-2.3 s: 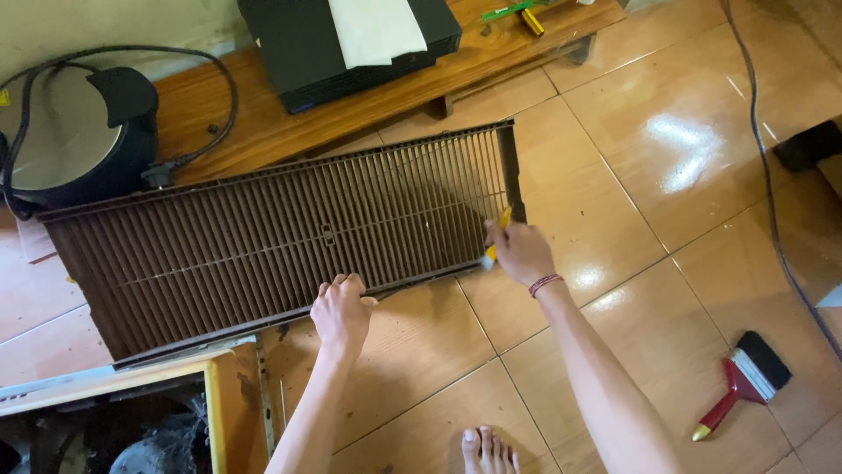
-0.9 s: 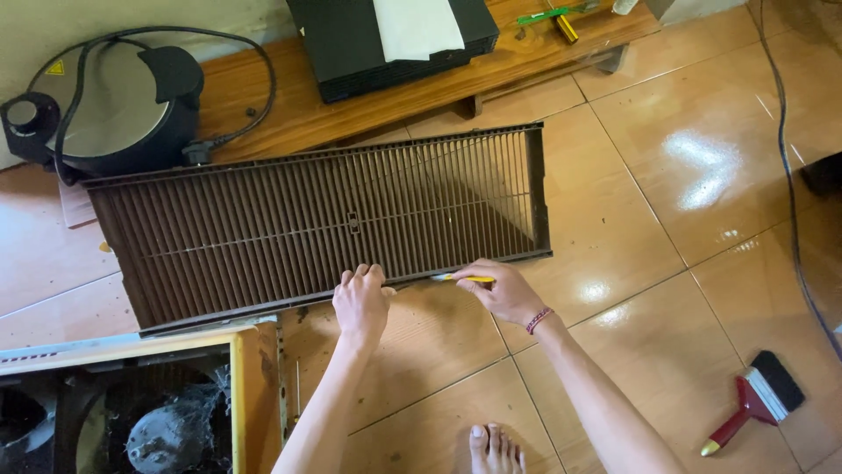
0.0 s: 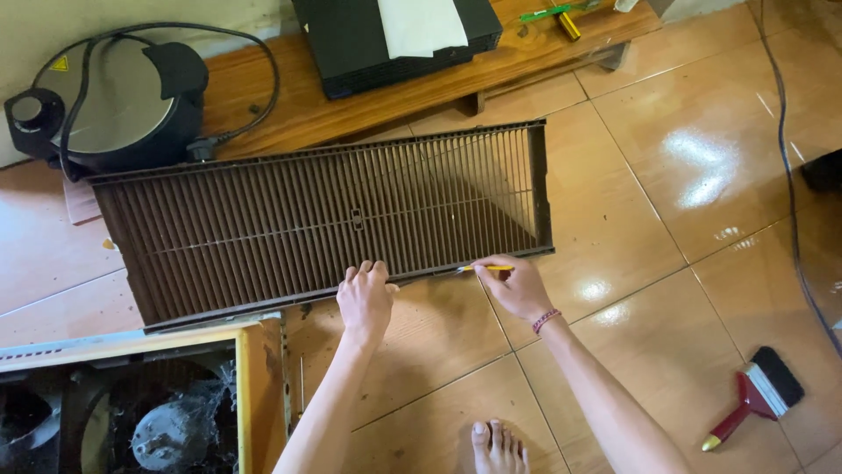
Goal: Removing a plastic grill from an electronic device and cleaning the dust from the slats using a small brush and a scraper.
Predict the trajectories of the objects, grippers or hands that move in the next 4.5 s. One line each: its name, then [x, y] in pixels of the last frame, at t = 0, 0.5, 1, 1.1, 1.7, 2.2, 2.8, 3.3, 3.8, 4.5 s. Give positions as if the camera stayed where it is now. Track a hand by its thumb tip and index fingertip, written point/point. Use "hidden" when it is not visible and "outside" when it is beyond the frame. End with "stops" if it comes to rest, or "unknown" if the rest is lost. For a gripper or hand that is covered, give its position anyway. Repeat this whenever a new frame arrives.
small yellow-handled paintbrush: [487, 267] [538, 251] [551, 250] [546, 251] [569, 257] [580, 253] [596, 251] [585, 250] [572, 229] [567, 218]
right hand: [478, 275]/[472, 269] [527, 256]/[525, 254] [543, 252]/[541, 251] [539, 252]/[537, 251] [553, 255]/[551, 258] [572, 254]/[571, 257] [588, 250]/[584, 245] [587, 244]/[576, 248] [564, 223]/[564, 227] [565, 221]/[557, 218]

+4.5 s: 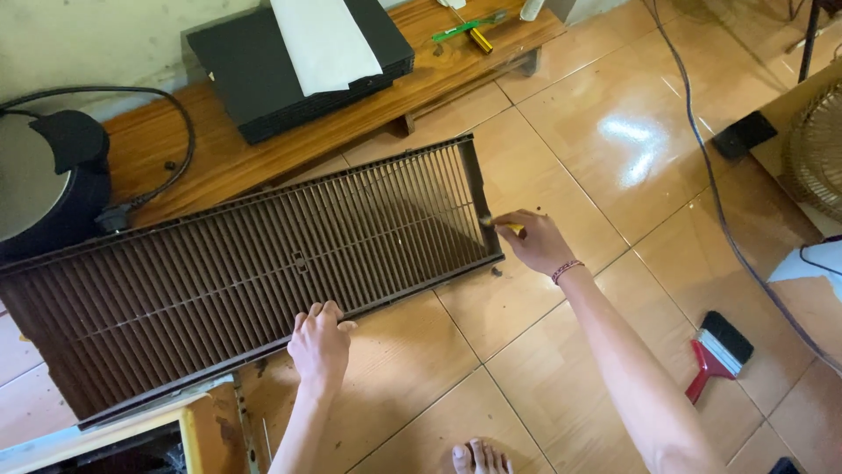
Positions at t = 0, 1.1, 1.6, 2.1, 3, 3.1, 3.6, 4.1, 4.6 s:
small yellow-handled paintbrush: [504, 225] [518, 219] [497, 167] [496, 152] [474, 137] [498, 127] [484, 131] [481, 134] [479, 136]
right hand: [502, 228]/[495, 226] [514, 205]/[513, 241] [493, 172]/[498, 170] [499, 150]/[499, 156] [480, 135]/[480, 136] [484, 131]/[484, 134] [485, 128]/[483, 129] [477, 128]/[472, 135] [477, 129]/[474, 136]

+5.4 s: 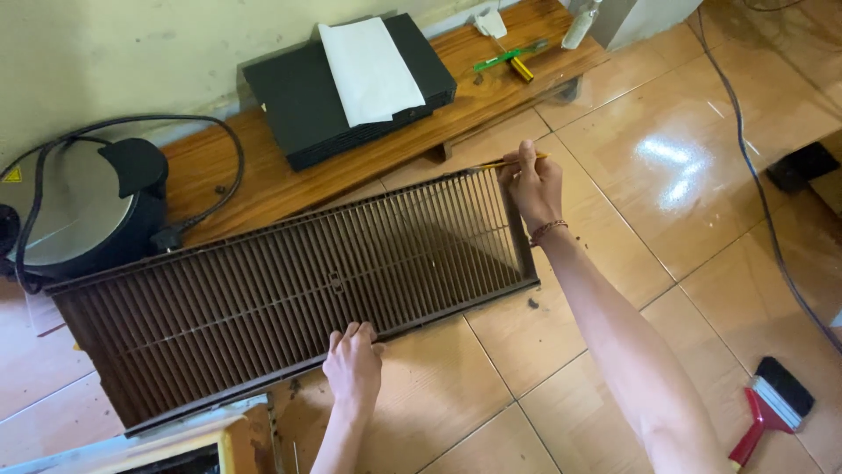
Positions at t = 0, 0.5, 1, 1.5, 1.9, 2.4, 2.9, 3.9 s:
small yellow-handled paintbrush: [507, 163] [462, 170] [471, 175] [440, 173] [437, 186] [544, 194] [557, 205] [457, 245]
right hand: [527, 142]/[507, 161] [482, 145]/[457, 167] [470, 162]/[460, 176] [478, 150]/[448, 166] [469, 165]/[440, 178] [561, 193]/[544, 184] [577, 199]/[554, 198] [466, 235]/[449, 248]

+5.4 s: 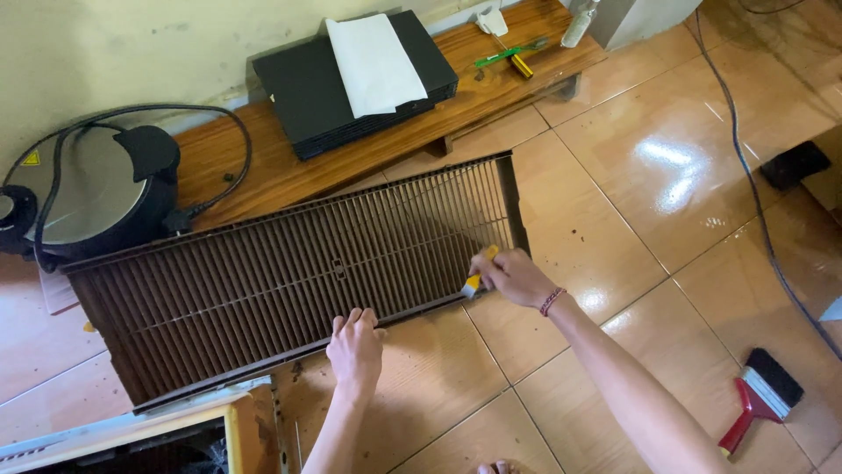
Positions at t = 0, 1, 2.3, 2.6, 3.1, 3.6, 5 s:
small yellow-handled paintbrush: [480, 271] [520, 283] [529, 278] [525, 282] [537, 276] [545, 260] [547, 248]
right hand: [477, 256]/[476, 282] [510, 285]/[510, 286] [524, 277]/[520, 280] [521, 284]/[516, 285] [533, 280]/[527, 276] [540, 254]/[540, 259] [547, 238]/[545, 259]

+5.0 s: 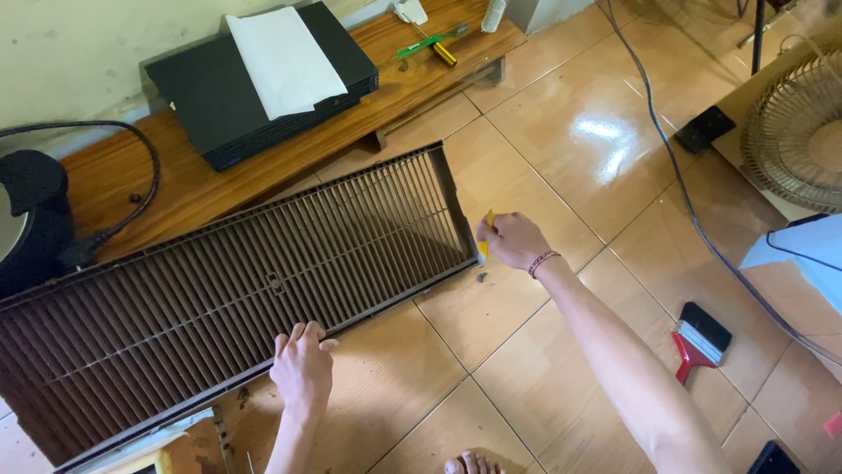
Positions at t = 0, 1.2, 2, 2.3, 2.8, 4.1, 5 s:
small yellow-handled paintbrush: [485, 237] [475, 207] [458, 188] [463, 167] [453, 174] [429, 175] [369, 214]
right hand: [484, 227]/[484, 248] [471, 208]/[463, 206] [452, 193]/[444, 181] [455, 168]/[451, 164] [443, 181]/[433, 172] [423, 178]/[414, 166] [365, 219]/[354, 215]

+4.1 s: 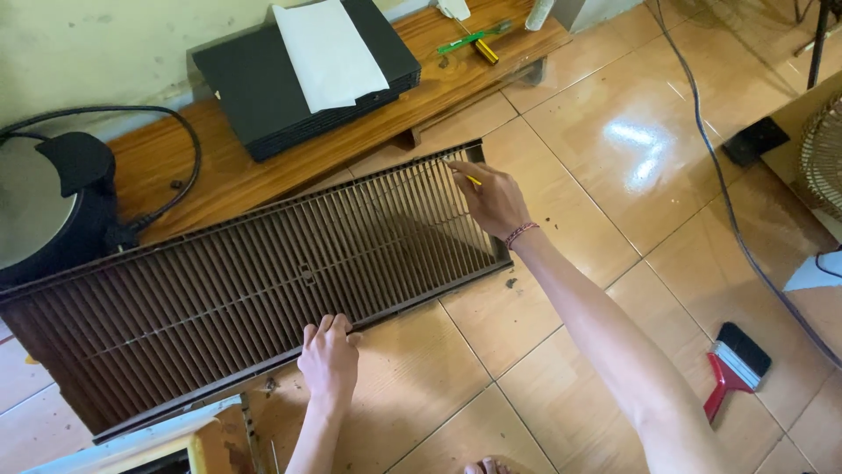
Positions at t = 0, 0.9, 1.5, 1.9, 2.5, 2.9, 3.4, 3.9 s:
small yellow-handled paintbrush: [464, 175] [402, 213] [388, 189] [353, 205] [358, 199] [252, 230] [176, 250] [158, 259]
left hand: [354, 336]/[345, 329] [351, 338]/[344, 328] [337, 340]/[346, 328] [341, 338]/[344, 325] [359, 338]/[349, 331] [355, 340]/[348, 327] [245, 356]/[228, 339] [226, 368]/[211, 367]
right hand: [458, 178]/[449, 166] [397, 217]/[387, 213] [382, 192]/[373, 181] [350, 209]/[338, 198] [356, 202]/[344, 197] [242, 238]/[231, 227] [162, 254]/[153, 250] [139, 261]/[126, 255]

